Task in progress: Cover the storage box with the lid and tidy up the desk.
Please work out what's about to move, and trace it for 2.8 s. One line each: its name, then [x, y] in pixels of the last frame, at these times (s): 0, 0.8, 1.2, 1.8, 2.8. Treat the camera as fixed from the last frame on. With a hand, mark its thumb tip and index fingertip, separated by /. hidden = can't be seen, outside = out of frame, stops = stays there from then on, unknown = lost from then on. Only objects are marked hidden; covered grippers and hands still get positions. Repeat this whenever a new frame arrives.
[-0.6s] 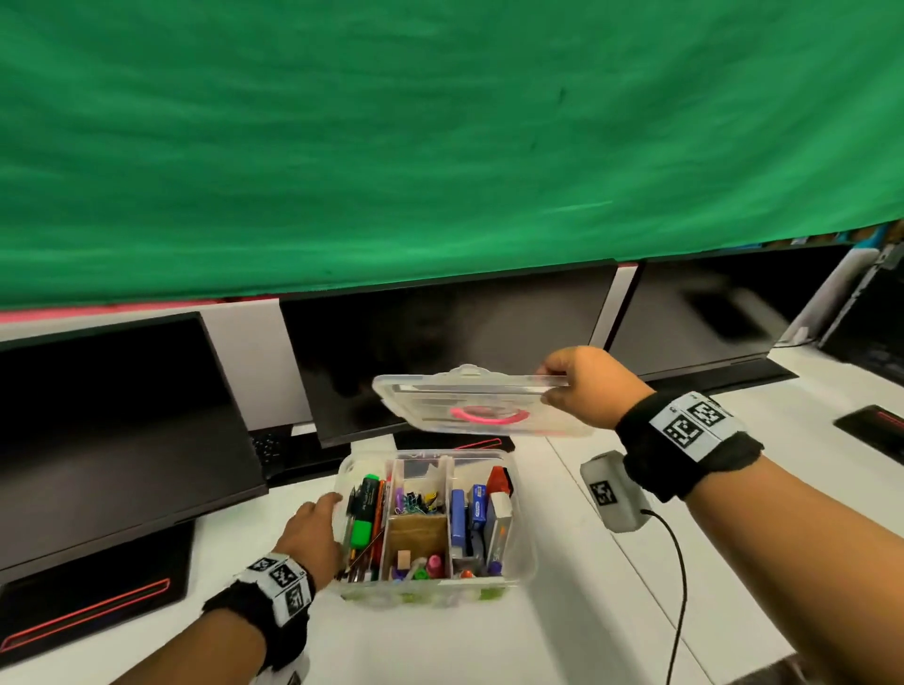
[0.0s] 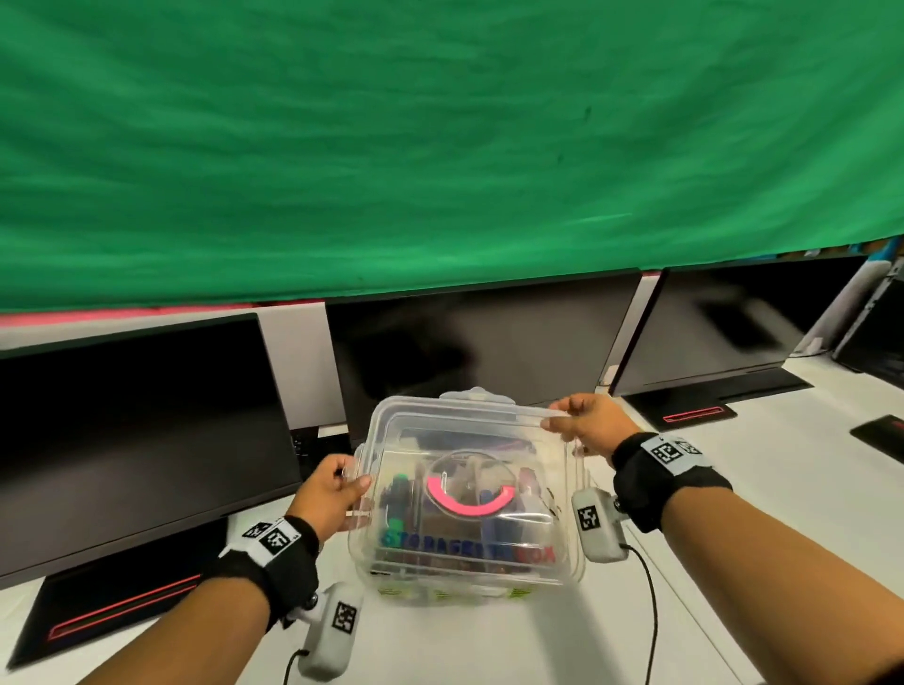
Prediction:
clear plastic lid with pink handle: [468, 487] [460, 515] stops
left hand: [367, 480]/[366, 474] [371, 505]/[353, 502] [373, 506]/[346, 486] [370, 509]/[353, 488] [492, 587]/[459, 504]
right hand: [539, 426]/[546, 419] [560, 507]/[560, 490] [561, 500]/[559, 488] [542, 485]/[550, 488] [480, 498]/[460, 451]

